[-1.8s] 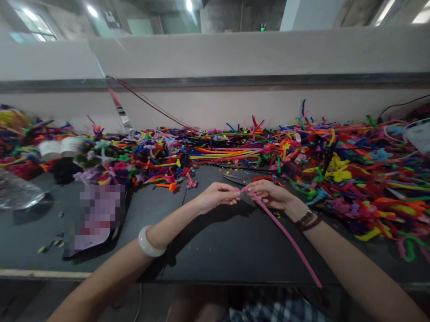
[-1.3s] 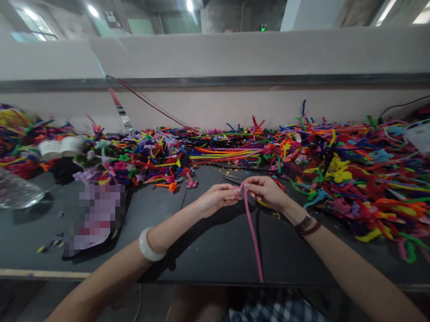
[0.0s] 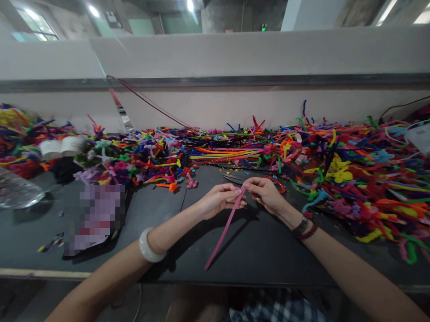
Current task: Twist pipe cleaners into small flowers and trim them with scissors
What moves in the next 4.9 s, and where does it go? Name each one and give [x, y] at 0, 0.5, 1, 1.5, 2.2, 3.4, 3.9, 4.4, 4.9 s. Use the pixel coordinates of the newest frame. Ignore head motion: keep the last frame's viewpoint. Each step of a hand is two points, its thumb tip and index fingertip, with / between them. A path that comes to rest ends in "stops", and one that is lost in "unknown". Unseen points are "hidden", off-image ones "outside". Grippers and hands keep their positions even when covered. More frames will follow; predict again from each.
pink pipe cleaner: [230, 218] [230, 218] [239, 197] [237, 197] [236, 199] [238, 197] [222, 203] [221, 202] [238, 192]
left hand: [241, 192]/[237, 193] [242, 194]/[243, 195] [236, 199]/[244, 201] [234, 198]/[239, 204] [236, 201]/[238, 206] [237, 198]/[238, 204] [235, 196]/[238, 197] [237, 196]/[238, 199] [238, 193]/[239, 199]
right hand: [244, 185]/[244, 188] [242, 184]/[244, 187] [242, 196]/[247, 202] [239, 198]/[239, 201] [239, 198]/[240, 204] [239, 197]/[242, 201] [242, 191]/[238, 191] [240, 193]/[240, 195] [239, 190]/[240, 194]

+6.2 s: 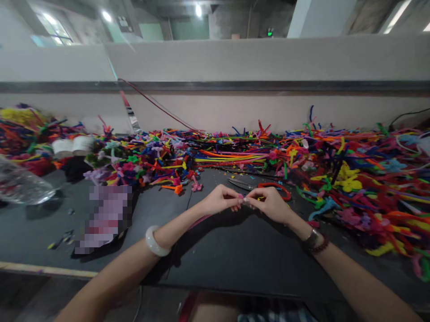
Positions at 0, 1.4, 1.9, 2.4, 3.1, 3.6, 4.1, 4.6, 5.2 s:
pink pipe cleaner: [239, 198] [229, 208] [248, 219] [252, 186] [250, 186] [251, 189] [251, 184] [262, 183] [265, 200]
left hand: [243, 202]/[244, 206] [242, 197]/[244, 198] [240, 194]/[240, 190] [244, 200]/[244, 202] [242, 193]/[241, 196] [243, 197]/[241, 205] [242, 193]/[239, 201] [245, 198]/[244, 195] [242, 194]/[245, 196]
right hand: [246, 199]/[245, 203] [247, 191]/[248, 200] [245, 202]/[238, 198] [247, 190]/[243, 196] [243, 197]/[243, 202] [243, 201]/[244, 206] [247, 192]/[246, 198] [247, 191]/[246, 191] [253, 199]/[249, 199]

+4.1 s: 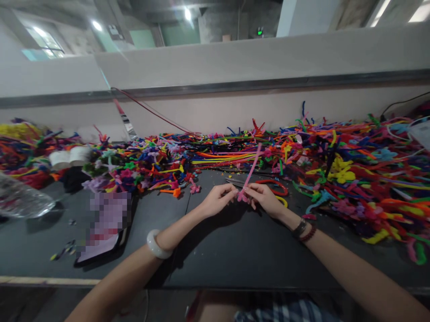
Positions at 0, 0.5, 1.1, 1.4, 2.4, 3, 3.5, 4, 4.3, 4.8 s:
pink pipe cleaner: [247, 182] [257, 180] [261, 196] [261, 198] [254, 200] [241, 210] [236, 207] [242, 201] [239, 200] [232, 209]
left hand: [238, 191]/[237, 199] [241, 195]/[241, 193] [239, 192]/[242, 194] [238, 193]/[241, 193] [240, 198]/[241, 197] [242, 197]/[241, 196] [243, 198]/[244, 197] [237, 202]/[244, 201] [240, 198]/[242, 201] [238, 207]/[239, 210]
right hand: [243, 190]/[243, 196] [244, 188]/[243, 188] [249, 196]/[246, 196] [248, 194]/[248, 199] [247, 192]/[244, 191] [244, 192]/[244, 192] [244, 189]/[245, 192] [244, 200]/[248, 207] [243, 198]/[243, 201] [243, 205]/[239, 204]

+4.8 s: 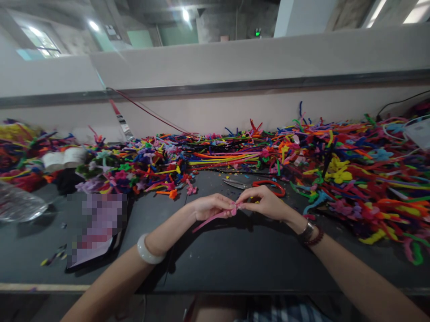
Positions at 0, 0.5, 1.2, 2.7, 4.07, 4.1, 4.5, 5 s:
pink pipe cleaner: [228, 210] [234, 203] [228, 209] [229, 207] [239, 202] [239, 201] [236, 191] [241, 201]
left hand: [235, 208]/[236, 211] [236, 203]/[238, 207] [233, 208]/[233, 210] [236, 204]/[237, 207] [234, 191]/[235, 190] [234, 190]/[235, 190] [233, 190]/[235, 191] [242, 209]/[239, 213]
right hand: [240, 207]/[236, 206] [239, 199]/[239, 203] [239, 203]/[235, 204] [239, 200]/[238, 203] [236, 202]/[236, 203] [236, 201]/[236, 203] [240, 195]/[236, 195] [246, 197]/[237, 196]

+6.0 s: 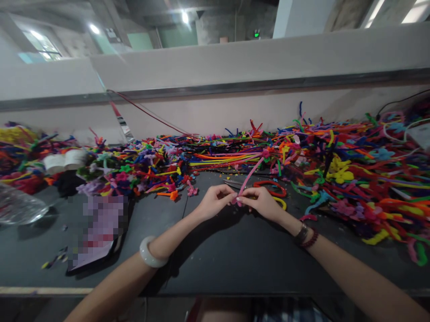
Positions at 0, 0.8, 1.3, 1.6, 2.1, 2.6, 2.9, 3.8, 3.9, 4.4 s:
pink pipe cleaner: [241, 191] [245, 193] [241, 191] [243, 191] [242, 193] [244, 195] [245, 196] [240, 201] stops
right hand: [238, 198]/[239, 203] [238, 198]/[239, 204] [238, 197]/[238, 201] [241, 194]/[239, 195] [242, 194]/[241, 196] [250, 194]/[248, 196] [249, 195]/[251, 200] [243, 193]/[243, 193] [243, 193]/[242, 192] [244, 190]/[244, 192]

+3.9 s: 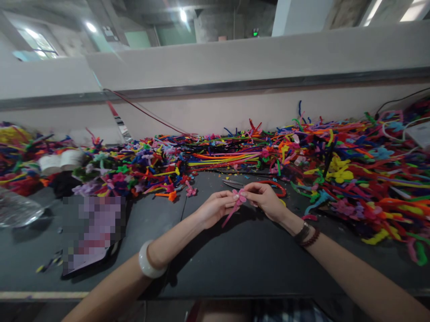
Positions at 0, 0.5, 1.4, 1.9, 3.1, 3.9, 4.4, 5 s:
pink pipe cleaner: [239, 200] [238, 199] [237, 199] [238, 200] [240, 201] [240, 203] [239, 202] [234, 207]
left hand: [239, 197]/[240, 197] [239, 196]/[237, 197] [240, 198]/[242, 200] [239, 198]/[241, 203] [239, 202]/[242, 204] [237, 205]/[243, 208] [239, 202]/[241, 205] [236, 207]/[240, 209]
right hand: [242, 193]/[242, 193] [244, 190]/[243, 193] [243, 194]/[243, 195] [242, 191]/[243, 195] [240, 197]/[243, 203] [242, 204]/[243, 207] [241, 199]/[242, 205] [241, 205]/[237, 205]

